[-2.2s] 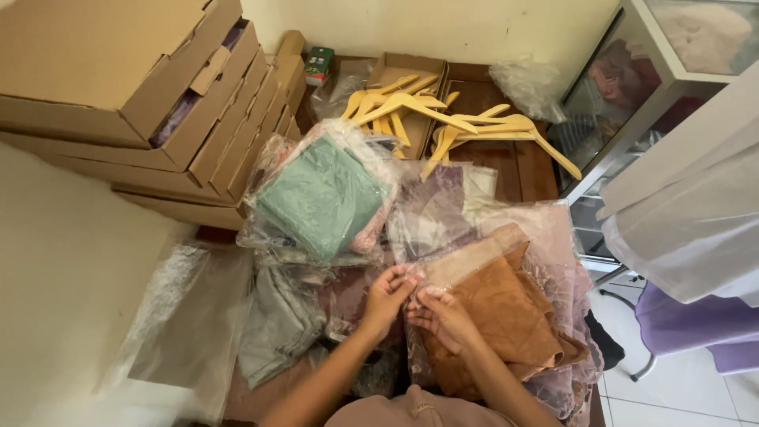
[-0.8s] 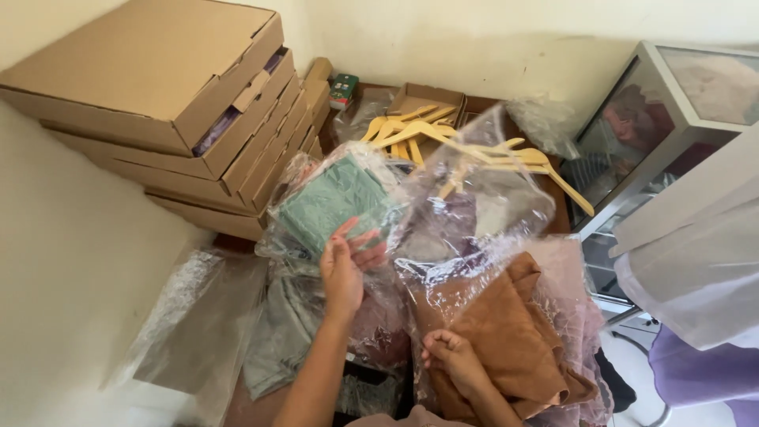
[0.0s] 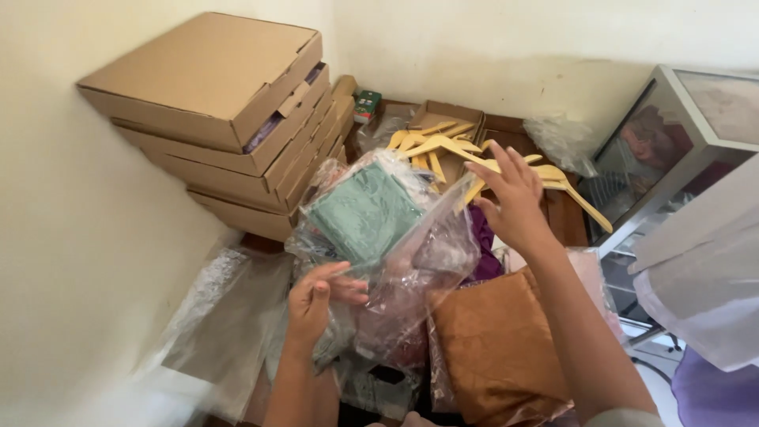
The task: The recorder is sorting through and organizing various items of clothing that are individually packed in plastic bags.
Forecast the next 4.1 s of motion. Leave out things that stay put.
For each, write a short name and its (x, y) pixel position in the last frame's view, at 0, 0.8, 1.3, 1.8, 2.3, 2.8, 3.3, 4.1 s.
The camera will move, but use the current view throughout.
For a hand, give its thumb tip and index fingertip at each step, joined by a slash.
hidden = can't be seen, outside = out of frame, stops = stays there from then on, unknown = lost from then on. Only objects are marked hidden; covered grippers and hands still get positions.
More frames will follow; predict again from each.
clear plastic bag: (415, 261) (399, 266) (400, 282) (318, 296) (222, 316) (219, 328) (205, 335) (212, 325)
left hand: (321, 283)/(343, 265) (260, 278)/(283, 260) (258, 283)/(263, 268) (185, 309)/(190, 305) (100, 389)/(102, 390) (102, 383)/(100, 388) (229, 326)/(200, 322) (256, 311)/(243, 294)
right hand: (479, 201)/(475, 170) (478, 197)/(477, 193) (465, 189)/(462, 186) (374, 203)/(371, 200) (266, 281)/(260, 263) (288, 337)/(283, 324) (315, 352)/(310, 339) (352, 345)/(344, 332)

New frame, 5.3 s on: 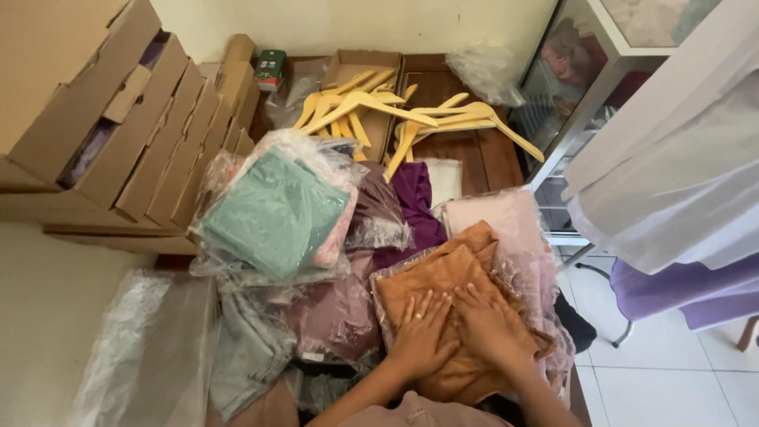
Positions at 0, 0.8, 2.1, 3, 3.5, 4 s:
purple garment: (412, 211) (418, 205) (421, 234) (382, 252) (377, 262) (370, 261)
left hand: (459, 342)/(447, 298) (462, 346)/(453, 299) (457, 351)/(449, 317) (413, 325)/(420, 311) (392, 342)/(400, 332) (410, 286)/(418, 280)
right hand: (459, 317)/(456, 291) (412, 250)/(422, 235) (461, 239)/(454, 227) (380, 315)/(377, 281) (415, 225)/(408, 192) (386, 255)/(404, 215)

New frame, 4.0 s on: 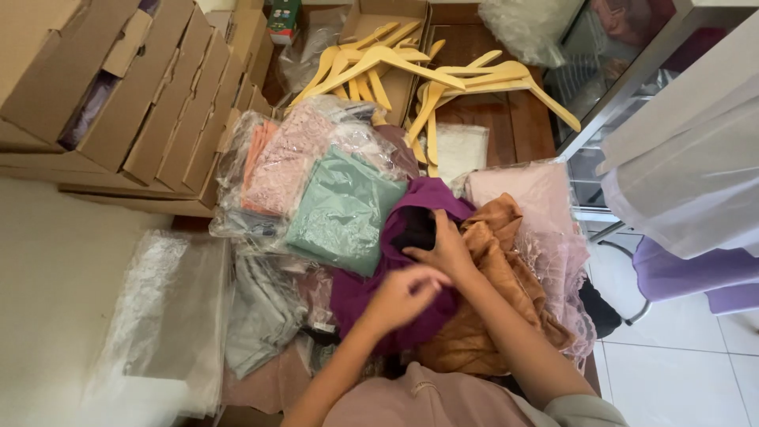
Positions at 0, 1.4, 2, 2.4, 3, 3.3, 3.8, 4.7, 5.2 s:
purple garment: (397, 267) (469, 261) (420, 380) stops
folded pale pink garment: (525, 199) (525, 199) (522, 180) (517, 188) (458, 238) (479, 223) (433, 220) (393, 252) (389, 260)
clear plastic garment bag: (528, 199) (528, 199) (524, 183) (511, 179) (455, 241) (468, 222) (459, 214) (437, 251) (433, 263)
left hand: (436, 290)/(445, 283) (447, 287)/(451, 252) (445, 287)/(448, 253) (412, 256)/(422, 240) (378, 237)/(407, 229) (369, 233)/(407, 217) (390, 245)/(384, 219) (346, 265)/(336, 238) (344, 276)/(338, 247)
right hand: (410, 252)/(431, 209) (519, 210)/(525, 203) (527, 207)/(541, 208) (529, 247)/(535, 236) (479, 290)/(479, 238) (450, 264)/(446, 224) (535, 237)/(534, 202) (563, 238)/(533, 245) (510, 244)/(503, 239)

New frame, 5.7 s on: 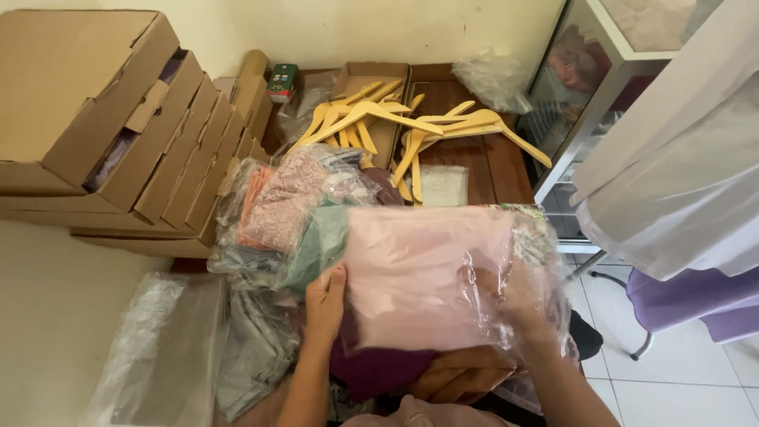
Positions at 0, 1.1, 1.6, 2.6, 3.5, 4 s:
folded pale pink garment: (427, 279) (434, 301) stops
clear plastic garment bag: (439, 279) (341, 172) (372, 185) (443, 187) (395, 176) (379, 178)
left hand: (341, 270)/(351, 269) (233, 264)/(244, 240) (257, 266)/(271, 243) (362, 304)/(355, 268) (294, 254)/(292, 240) (289, 258)/(286, 245)
right hand: (476, 272)/(497, 241) (490, 251)/(508, 221) (501, 203)/(505, 169) (537, 196)/(533, 186) (445, 273)/(438, 251) (423, 291)/(414, 287)

